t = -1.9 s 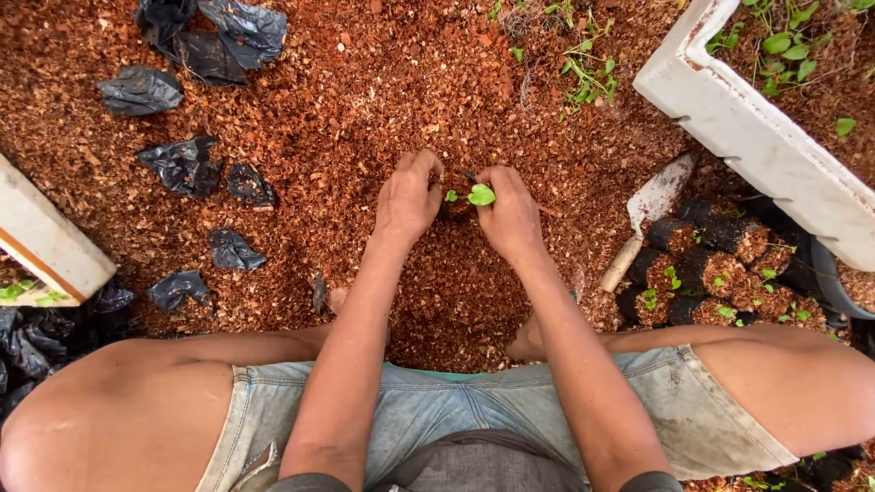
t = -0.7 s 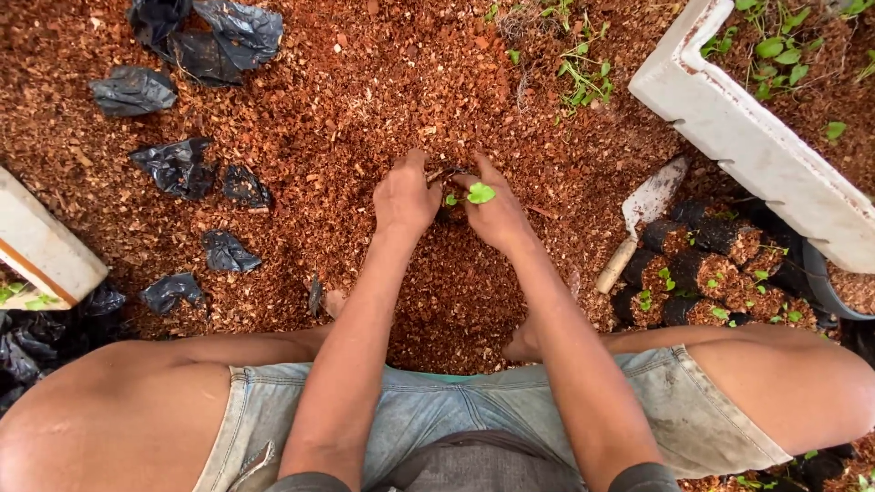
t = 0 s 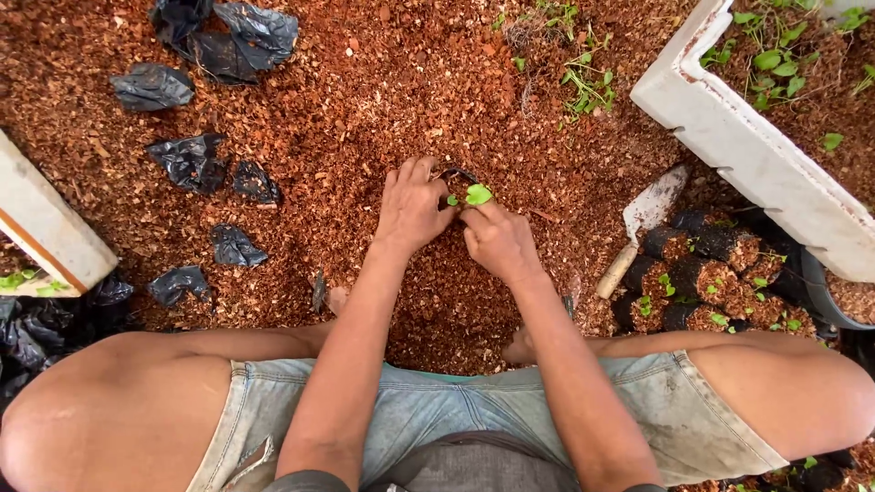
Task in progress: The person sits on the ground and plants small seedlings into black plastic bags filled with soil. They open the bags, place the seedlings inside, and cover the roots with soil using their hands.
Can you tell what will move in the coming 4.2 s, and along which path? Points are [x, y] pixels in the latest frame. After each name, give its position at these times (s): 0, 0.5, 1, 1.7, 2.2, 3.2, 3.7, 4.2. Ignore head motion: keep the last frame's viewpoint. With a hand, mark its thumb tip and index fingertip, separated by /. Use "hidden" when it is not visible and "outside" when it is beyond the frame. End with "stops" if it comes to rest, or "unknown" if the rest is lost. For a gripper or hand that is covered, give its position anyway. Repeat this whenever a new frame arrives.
left hand: [447, 213]/[444, 203] [434, 201]/[433, 188] [437, 208]/[444, 188] [456, 214]/[449, 198] [451, 223]/[457, 217] [451, 201]/[451, 201] [455, 206]/[453, 195] [447, 193]/[449, 193]
right hand: [469, 222]/[464, 219] [470, 218]/[463, 211] [466, 208]/[462, 203] [462, 255]/[473, 224] [470, 191]/[457, 171] [477, 263]/[481, 239] [486, 228]/[487, 211] [481, 220]/[468, 206]

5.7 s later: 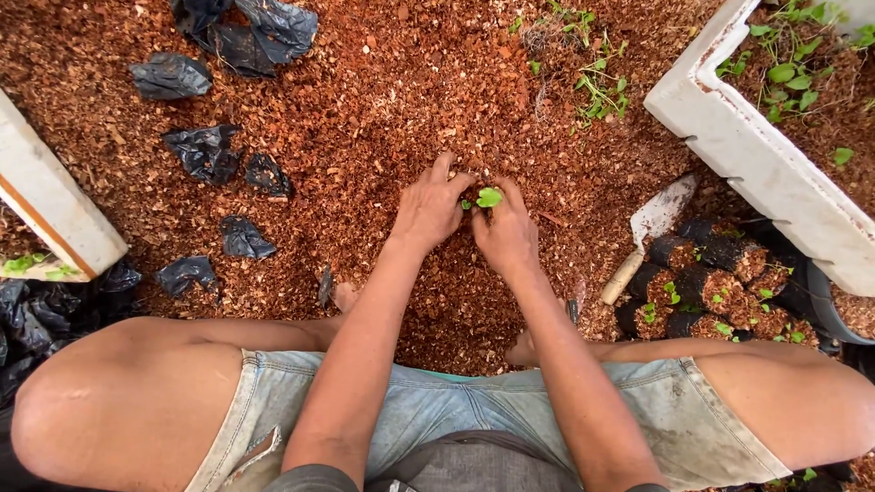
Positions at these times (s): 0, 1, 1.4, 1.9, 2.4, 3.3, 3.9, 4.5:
left hand: [451, 209]/[466, 188] [463, 212]/[462, 195] [460, 208]/[472, 208] [462, 208]/[472, 213] [458, 201]/[464, 193] [453, 210]/[465, 191] [461, 216]/[460, 207] [465, 222]/[458, 207]
right hand: [476, 219]/[480, 203] [477, 255]/[488, 225] [506, 212]/[503, 200] [487, 192]/[471, 179] [485, 212]/[485, 200] [476, 216]/[475, 197] [477, 221]/[479, 210] [493, 211]/[495, 197]

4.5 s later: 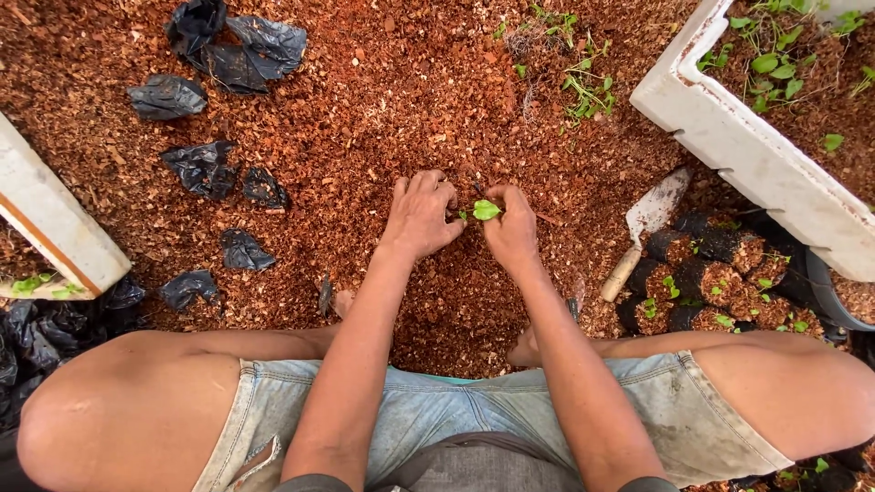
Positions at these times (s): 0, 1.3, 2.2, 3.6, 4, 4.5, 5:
black plastic bag with soil and seedling: [466, 204] [454, 195] [463, 202] [462, 203] [464, 202] [585, 138] outside
left hand: [459, 225]/[451, 210] [448, 205]/[443, 201] [451, 217]/[458, 192] [450, 218]/[453, 199] [456, 212]/[460, 194] [459, 176]/[462, 160] [483, 188]/[491, 182]
right hand: [486, 213]/[487, 199] [466, 226]/[460, 219] [471, 217]/[474, 206] [471, 218]/[474, 208] [466, 216]/[472, 215] [625, 175]/[607, 165] outside

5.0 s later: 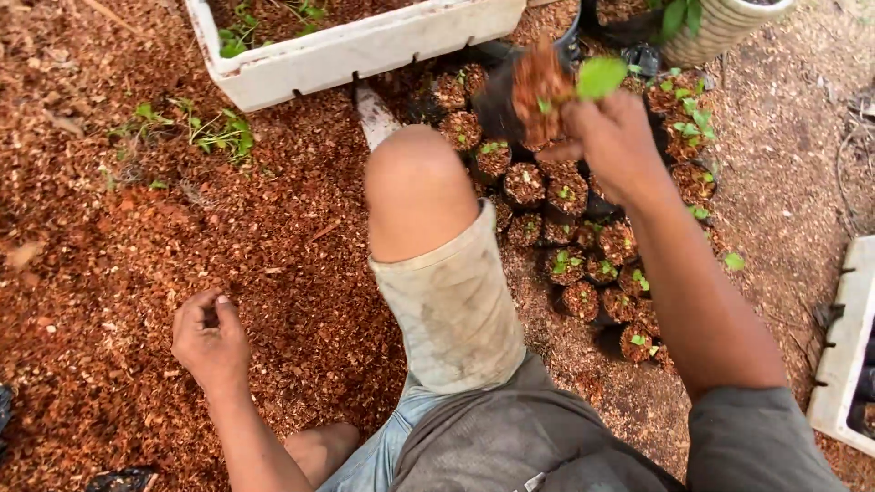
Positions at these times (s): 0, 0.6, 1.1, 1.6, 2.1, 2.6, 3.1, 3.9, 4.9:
black plastic bag with soil and seedling: [526, 98] [507, 278] [535, 257] [540, 256] hidden hidden hidden hidden hidden
small crumpled black plastic bag: [120, 481] [120, 481] [120, 481] [120, 481] [120, 481] outside [71, 374] [139, 332] [157, 325]
left hand: [220, 299]/[218, 290] [255, 302]/[251, 292] [258, 305]/[256, 295] [247, 317]/[240, 309] [130, 429]/[102, 438] [114, 487]/outside [79, 392]/[80, 379] [139, 324]/[137, 327] [114, 338]/[114, 330]
right hand: [563, 117]/[568, 136] [516, 284]/[512, 285] [543, 272]/[540, 268] [537, 268]/[533, 274] [431, 119]/[438, 142] unknown

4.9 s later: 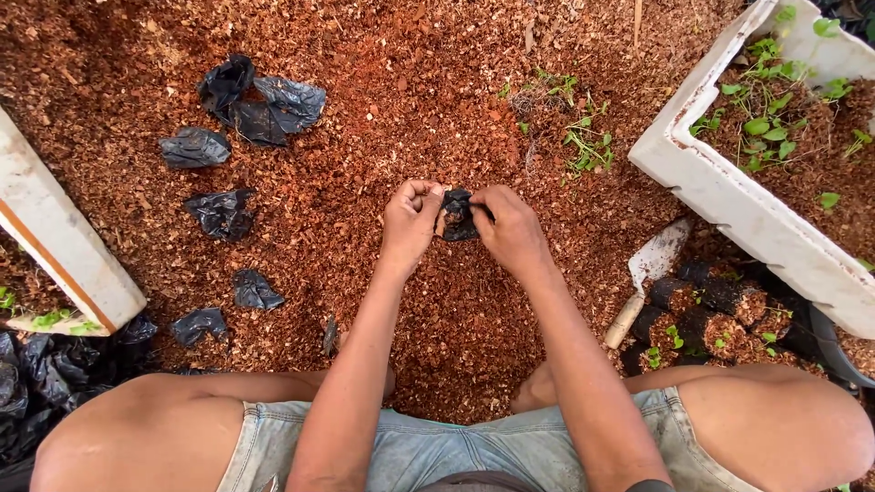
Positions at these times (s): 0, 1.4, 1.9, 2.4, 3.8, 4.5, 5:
crumpled black plastic bag: [220, 213] [220, 213] [220, 213] [220, 213] [393, 157] [448, 197] [441, 209]
left hand: [435, 193]/[437, 186] [437, 225]/[434, 222] [431, 228]/[429, 223] [429, 221]/[425, 220] [394, 169]/[356, 151] [431, 211]/[438, 182] [424, 207]/[423, 199]
right hand: [477, 211]/[473, 200] [491, 224]/[489, 207] [482, 223]/[487, 210] [474, 227]/[476, 229] [467, 177]/[461, 159] [475, 207]/[467, 198] [475, 211]/[469, 210]

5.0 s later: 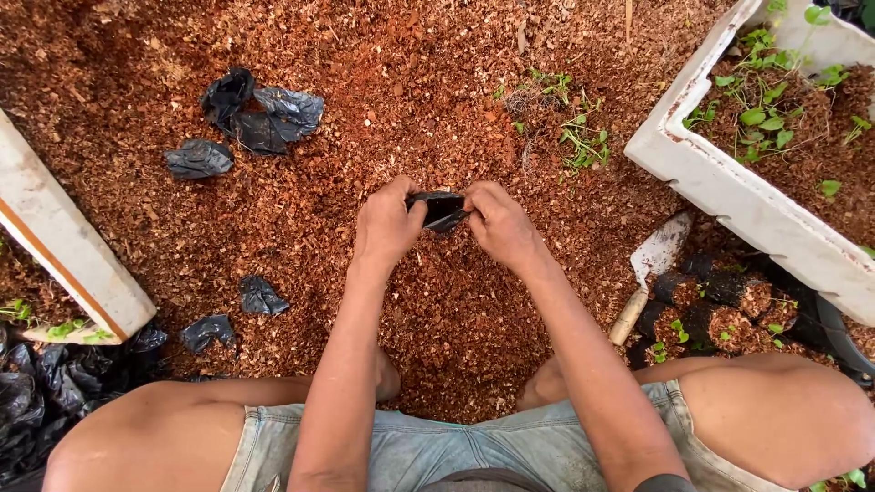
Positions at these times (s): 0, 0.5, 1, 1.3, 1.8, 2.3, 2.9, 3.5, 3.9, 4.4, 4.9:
crumpled black plastic bag: [439, 210] [454, 212] [413, 204] [430, 225] [442, 234] [439, 239] [452, 239] [458, 244] [445, 240] [441, 242] [444, 247]
left hand: [421, 208]/[420, 201] [441, 215]/[443, 207] [393, 212]/[409, 206] [411, 233]/[424, 220] [434, 251]/[441, 221] [430, 263]/[440, 236] [431, 249]/[448, 237] [436, 255]/[454, 233] [427, 241]/[436, 222] [431, 251]/[448, 227] [427, 254]/[446, 232]
right hand: [472, 211]/[466, 211] [462, 236]/[453, 221] [469, 218]/[475, 200] [435, 301]/[441, 256] [491, 247]/[491, 221] [459, 242]/[449, 215] [471, 238]/[471, 248] [463, 291]/[481, 253] [482, 294]/[481, 268] [462, 246]/[451, 218] [466, 285]/[446, 269]

